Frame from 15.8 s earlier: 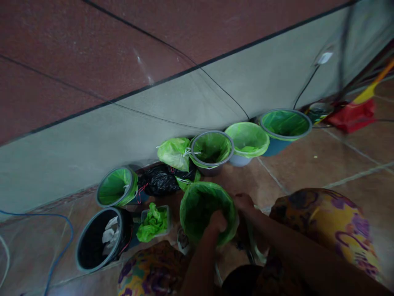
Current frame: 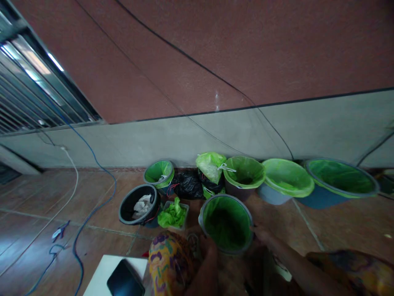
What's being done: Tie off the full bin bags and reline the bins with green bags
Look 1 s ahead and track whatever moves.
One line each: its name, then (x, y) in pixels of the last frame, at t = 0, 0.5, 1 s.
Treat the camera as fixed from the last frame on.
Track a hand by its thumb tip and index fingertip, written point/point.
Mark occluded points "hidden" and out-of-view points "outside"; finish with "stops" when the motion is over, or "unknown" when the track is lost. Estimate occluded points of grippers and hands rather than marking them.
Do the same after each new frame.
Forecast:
blue bin with green liner: (227, 226) (271, 219) (342, 230)
green bin bag: (226, 224) (261, 208) (346, 228)
grey bin rim ring: (226, 223) (262, 207) (348, 228)
right hand: (247, 228)/(249, 231) (288, 208)/(292, 207) (388, 255)/outside

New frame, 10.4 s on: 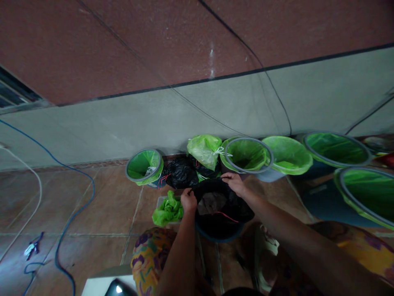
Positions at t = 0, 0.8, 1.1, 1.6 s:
left hand: (191, 193)/(194, 190) (203, 211)/(204, 199) (220, 222)/(225, 219) (213, 210)/(219, 211)
right hand: (223, 180)/(221, 179) (226, 188)/(226, 189) (229, 187)/(228, 188) (229, 176)/(229, 178)

